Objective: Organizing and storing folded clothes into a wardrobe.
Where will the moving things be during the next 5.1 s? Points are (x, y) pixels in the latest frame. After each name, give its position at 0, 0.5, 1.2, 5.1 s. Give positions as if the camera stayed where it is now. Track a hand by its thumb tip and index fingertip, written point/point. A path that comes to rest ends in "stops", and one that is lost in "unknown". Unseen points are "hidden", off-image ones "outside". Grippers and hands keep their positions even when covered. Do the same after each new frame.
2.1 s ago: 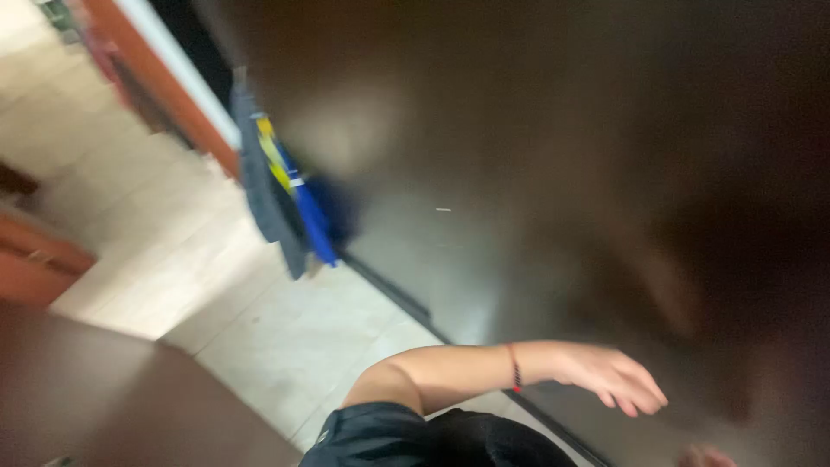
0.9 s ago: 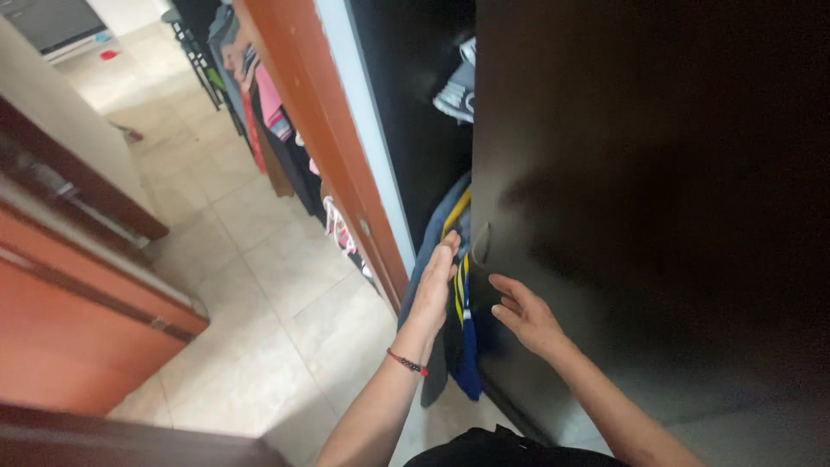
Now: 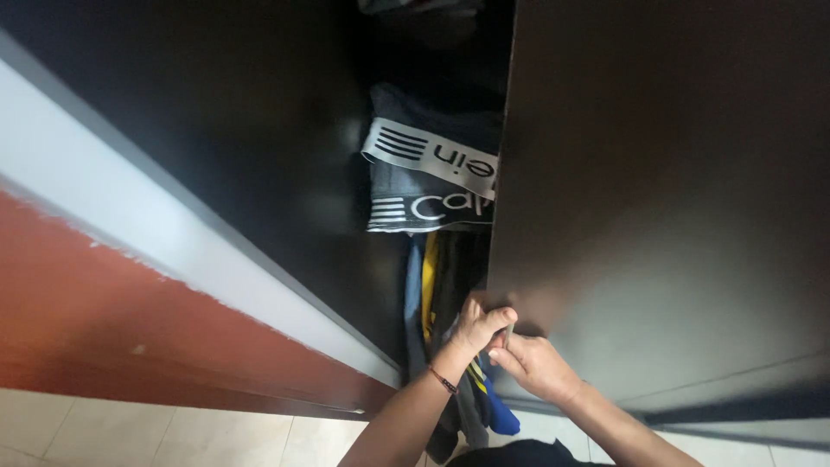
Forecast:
dark brown sliding wardrobe door: (661, 201) (669, 205) (659, 273) hidden
left hand: (515, 313)/(508, 315) (518, 312)/(517, 292) (570, 307)/(558, 315) unknown
right hand: (493, 354)/(494, 348) (516, 346)/(517, 345) (551, 342)/(551, 347) unknown

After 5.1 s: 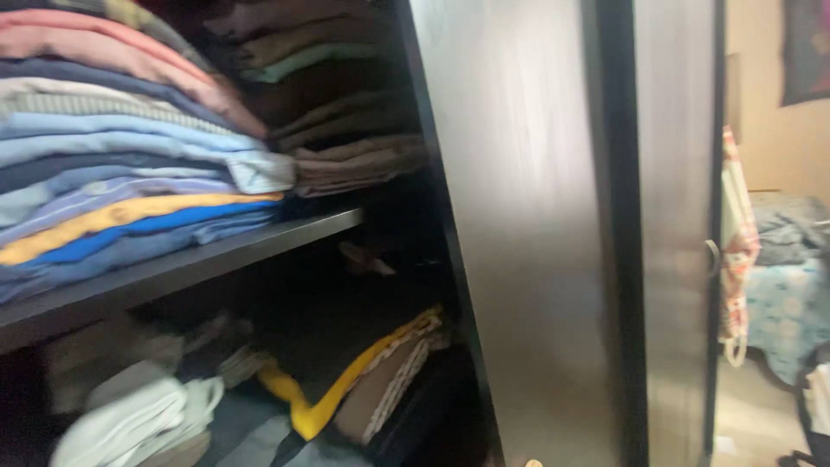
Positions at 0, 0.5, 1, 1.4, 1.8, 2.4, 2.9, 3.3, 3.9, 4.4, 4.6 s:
dark brown sliding wardrobe door: hidden (593, 208) (594, 188) (620, 230) (601, 199) stops
red garment: hidden (477, 134) (477, 134) (477, 134) (477, 134) (468, 121) (461, 112) (485, 122) (456, 131) (477, 121) (473, 120)
navy blue bundled garment: hidden (528, 93) (528, 93) (528, 93) (528, 93) (528, 93) (506, 100) (509, 68) (482, 59) (494, 69) (514, 79)

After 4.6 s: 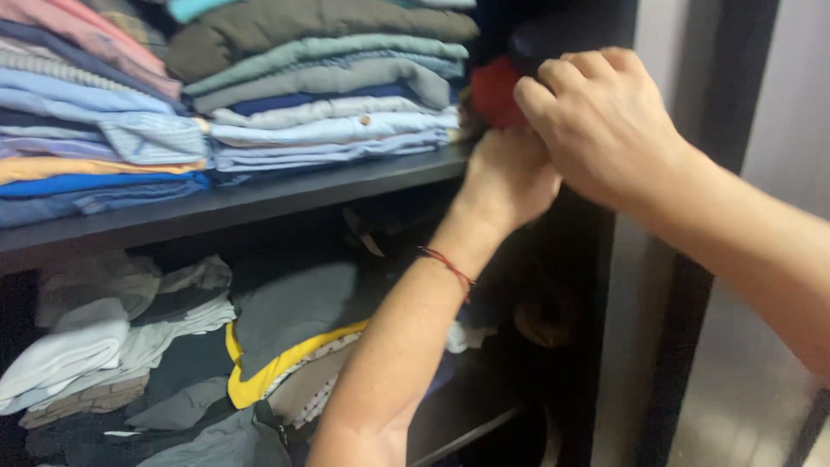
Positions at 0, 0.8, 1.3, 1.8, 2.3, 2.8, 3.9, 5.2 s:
left hand: (553, 171)/(546, 165) outside outside outside outside outside outside outside
right hand: (550, 127)/(543, 102) outside outside outside outside outside outside outside

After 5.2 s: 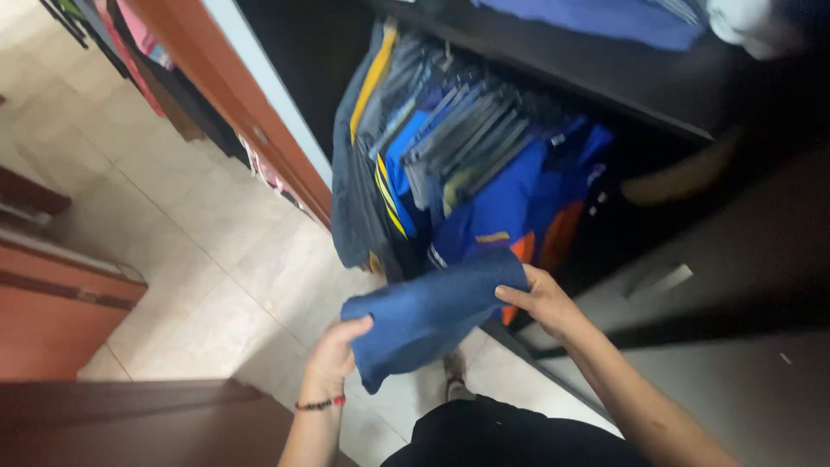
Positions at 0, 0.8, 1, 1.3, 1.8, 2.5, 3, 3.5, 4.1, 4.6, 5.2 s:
blue jeans: (434, 315) (356, 232) (361, 230) (362, 240) (373, 252) (373, 237) (356, 237) (357, 234) (355, 235) (353, 246) (377, 251)
royal blue and orange trousers: (525, 208) (525, 208) (543, 192) (552, 211) (539, 222) (516, 174) (537, 180) (548, 187) stops
bunch of trousers on hangers: (473, 136) (473, 136) (473, 136) (473, 136) (473, 136) (485, 131) (498, 149) (478, 126) (490, 136) stops
left hand: (368, 320)/(387, 304) (321, 233)/(338, 236) (323, 232)/(340, 235) (329, 233)/(344, 238) (343, 239)/(359, 240) (338, 240)/(355, 241) (325, 237)/(343, 238) (328, 239)/(345, 241) (325, 240)/(343, 241) (322, 246)/(340, 247) (341, 254)/(353, 259)
right hand: (499, 293)/(491, 280) (488, 189)/(507, 167) (488, 195)/(501, 158) (537, 223)/(539, 182) (542, 233)/(560, 191) (447, 171)/(450, 136) (500, 189)/(488, 162) (459, 164)/(443, 143) (485, 170)/(476, 156) (481, 159)/(481, 139) (479, 139)/(489, 128)

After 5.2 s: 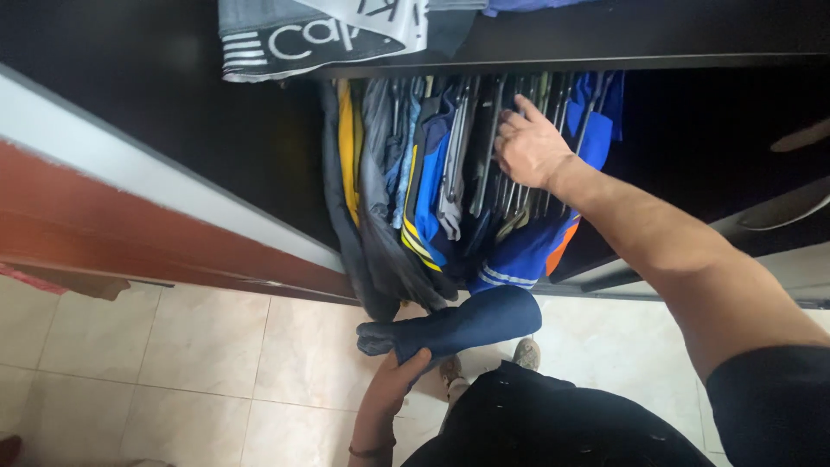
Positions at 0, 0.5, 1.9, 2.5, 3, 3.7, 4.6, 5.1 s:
blue jeans: (456, 324) (504, 316) (476, 308) (482, 313) (512, 329) outside (666, 387) (738, 405)
black clothes hanger: hidden hidden hidden (554, 130) (609, 212) (689, 313) (813, 373) outside
bunch of trousers on hangers: (529, 149) (575, 150) (592, 151) (589, 159) stops
left hand: (423, 351)/(428, 342) (467, 338)/(471, 324) (443, 324)/(447, 315) (433, 316)/(450, 309) (464, 334)/(486, 325) outside (560, 319)/(585, 302) (683, 334)/(709, 332)
right hand: (501, 155)/(504, 137) (554, 158)/(558, 150) (524, 143)/(566, 97) (548, 113)/(542, 113) (625, 244)/(606, 232) (743, 365)/(692, 362) outside/(818, 412) outside

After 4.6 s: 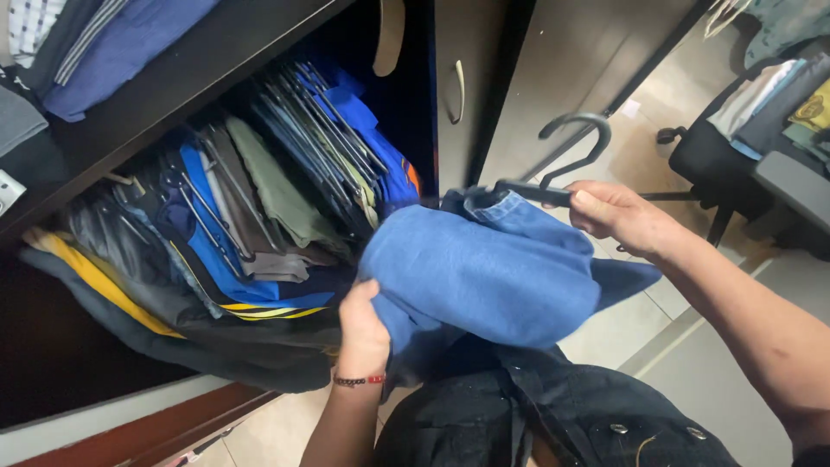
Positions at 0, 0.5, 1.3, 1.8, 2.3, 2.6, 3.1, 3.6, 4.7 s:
blue jeans: (486, 272) (522, 250) (573, 286) (550, 262) (536, 219) (530, 261) (560, 251) (571, 249) (603, 271)
black clothes hanger: (538, 195) (542, 182) (547, 200) (534, 219) (567, 205) (570, 190) (604, 183) (636, 175) (630, 186)
left hand: (382, 286)/(398, 256) (456, 231)/(476, 214) (533, 264)/(554, 248) (536, 252)/(547, 227) (525, 163)/(534, 152) (511, 162)/(491, 163) (490, 251)/(469, 223) (511, 260)/(500, 236) (559, 263)/(578, 244)
right hand: (572, 196)/(561, 217) (582, 193)/(567, 203) (588, 215)/(570, 217) (573, 233)/(557, 225) (612, 218)/(592, 212) (610, 208)/(599, 219) (657, 198)/(641, 208) (696, 190)/(672, 203) (677, 206)/(662, 223)

